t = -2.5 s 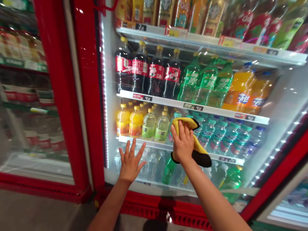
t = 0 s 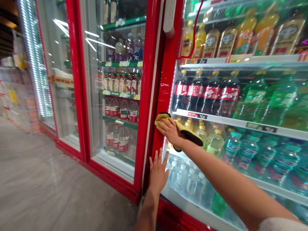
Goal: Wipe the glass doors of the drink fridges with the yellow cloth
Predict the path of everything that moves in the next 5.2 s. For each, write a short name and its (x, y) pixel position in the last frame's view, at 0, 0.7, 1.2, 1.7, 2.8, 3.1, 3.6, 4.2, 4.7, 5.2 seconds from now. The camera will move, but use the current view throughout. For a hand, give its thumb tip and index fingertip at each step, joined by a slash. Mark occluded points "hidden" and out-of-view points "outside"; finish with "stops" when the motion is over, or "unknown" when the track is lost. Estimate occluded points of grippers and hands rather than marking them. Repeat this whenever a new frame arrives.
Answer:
yellow cloth with black edge: (179, 123) (174, 147) (182, 155) (194, 162) (241, 149) (257, 174) (278, 184) outside outside outside
left hand: (165, 168)/(168, 152) (155, 167)/(154, 151) (158, 162)/(157, 147) (168, 161)/(166, 146) (196, 163)/(197, 150) (206, 166)/(205, 152) (224, 166)/(232, 152) (251, 170)/(267, 156) (282, 179)/(304, 166) outside

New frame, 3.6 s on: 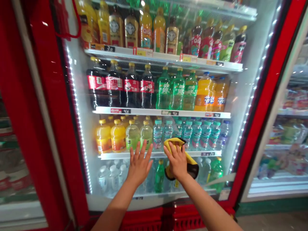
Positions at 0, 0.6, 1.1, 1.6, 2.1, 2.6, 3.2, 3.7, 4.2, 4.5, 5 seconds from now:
yellow cloth with black edge: (181, 158) (200, 142) (218, 141) (234, 141) (246, 137) (253, 120) (244, 134) (237, 133) (227, 131) (220, 119) (203, 120)
left hand: (151, 159)/(152, 145) (169, 154)/(173, 141) (185, 153)/(191, 140) (200, 152)/(209, 142) (213, 148)/(224, 138) (214, 147)/(225, 137) (208, 139)/(218, 128) (204, 140)/(212, 128) (194, 137)/(200, 122) (186, 138)/(191, 122) (169, 141)/(168, 122)
right hand: (173, 153)/(164, 143) (193, 145)/(186, 131) (210, 143)/(205, 131) (226, 143)/(226, 128) (240, 137)/(246, 123) (246, 116)/(255, 104) (235, 128)/(235, 116) (228, 129)/(225, 118) (213, 127)/(207, 118) (208, 117)/(208, 103) (188, 117)/(185, 104)

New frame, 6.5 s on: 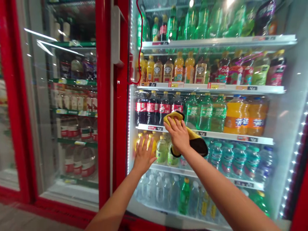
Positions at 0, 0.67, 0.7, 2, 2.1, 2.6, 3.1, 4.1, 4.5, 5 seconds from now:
yellow cloth with black edge: (184, 133) (162, 144) (163, 146) (140, 122) (139, 132) (142, 131) (156, 131) (181, 138) (201, 140) (220, 142)
left hand: (155, 156)/(153, 139) (137, 155)/(137, 137) (136, 155)/(136, 138) (123, 157)/(124, 142) (121, 158)/(122, 143) (120, 150)/(119, 134) (124, 144)/(124, 129) (153, 141)/(154, 126) (164, 141)/(165, 126) (178, 141)/(182, 127)
right hand: (172, 133)/(165, 125) (150, 141)/(144, 134) (150, 143)/(143, 136) (125, 123)/(118, 120) (123, 132)/(118, 130) (130, 131)/(123, 126) (143, 129)/(135, 122) (172, 132)/(165, 123) (191, 133)/(187, 122) (210, 134)/(204, 121)

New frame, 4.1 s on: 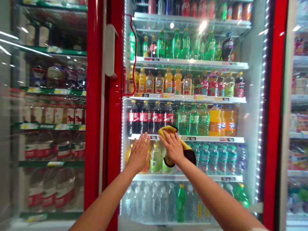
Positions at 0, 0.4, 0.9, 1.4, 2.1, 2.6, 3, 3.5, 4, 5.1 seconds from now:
yellow cloth with black edge: (177, 145) (194, 145) (209, 145) (225, 145) (244, 135) (262, 132) (269, 136) (270, 128) (261, 119) (222, 116)
left hand: (150, 151)/(150, 136) (160, 150)/(161, 135) (173, 149)/(177, 135) (194, 146)/(199, 133) (214, 144)/(223, 132) (224, 142)/(236, 130) (228, 141)/(239, 129) (226, 142)/(233, 130) (219, 141)/(226, 128) (185, 133)/(188, 119)
right hand: (167, 140)/(160, 132) (185, 139)/(180, 129) (200, 139)/(195, 128) (216, 140)/(211, 128) (235, 132)/(230, 120) (251, 130)/(245, 119) (260, 133)/(262, 118) (259, 121)/(261, 111) (248, 116)/(245, 105) (211, 113)/(206, 103)

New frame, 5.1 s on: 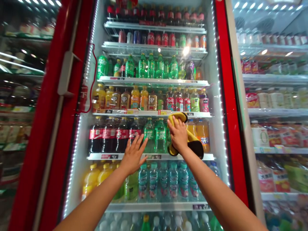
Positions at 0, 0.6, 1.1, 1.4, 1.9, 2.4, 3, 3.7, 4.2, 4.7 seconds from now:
yellow cloth with black edge: (184, 135) (162, 142) (139, 143) (133, 135) (104, 132) (90, 132) (88, 137) (111, 125) (134, 128) (153, 129)
left hand: (146, 155)/(147, 139) (130, 158)/(130, 140) (108, 160)/(109, 142) (89, 161)/(91, 142) (75, 166)/(82, 149) (78, 168)/(81, 151) (75, 168)/(79, 151) (72, 165)/(75, 150) (70, 163)/(75, 149) (121, 142)/(124, 129)
right hand: (174, 131)/(169, 122) (152, 137)/(146, 129) (129, 139)/(122, 131) (125, 132)/(119, 122) (92, 130)/(85, 124) (73, 131)/(67, 126) (67, 138)/(62, 138) (99, 124)/(94, 115) (123, 125)/(119, 115) (143, 123)/(139, 113)

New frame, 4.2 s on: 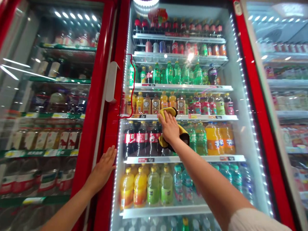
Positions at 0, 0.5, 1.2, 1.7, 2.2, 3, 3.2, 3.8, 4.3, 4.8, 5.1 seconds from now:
yellow cloth with black edge: (172, 128) (190, 129) (214, 131) (231, 132) (242, 126) (259, 119) (259, 130) (257, 120) (249, 113) (235, 119) (225, 122)
left hand: (115, 164)/(118, 150) (162, 142)/(164, 130) (190, 135)/(188, 124) (199, 134)/(197, 120) (216, 129)/(218, 116) (229, 126)/(233, 115) (228, 126)/(232, 115) (220, 121)/(227, 114) (210, 123)/(217, 115) (192, 127)/(196, 118) (182, 132)/(185, 120)
right hand: (162, 126)/(157, 116) (180, 124)/(175, 115) (207, 125)/(200, 116) (223, 127)/(221, 114) (236, 124)/(238, 113) (256, 119)/(262, 109) (255, 126)/(261, 117) (246, 123)/(245, 109) (240, 118)/(238, 104) (224, 125)/(215, 113) (213, 126)/(200, 118)

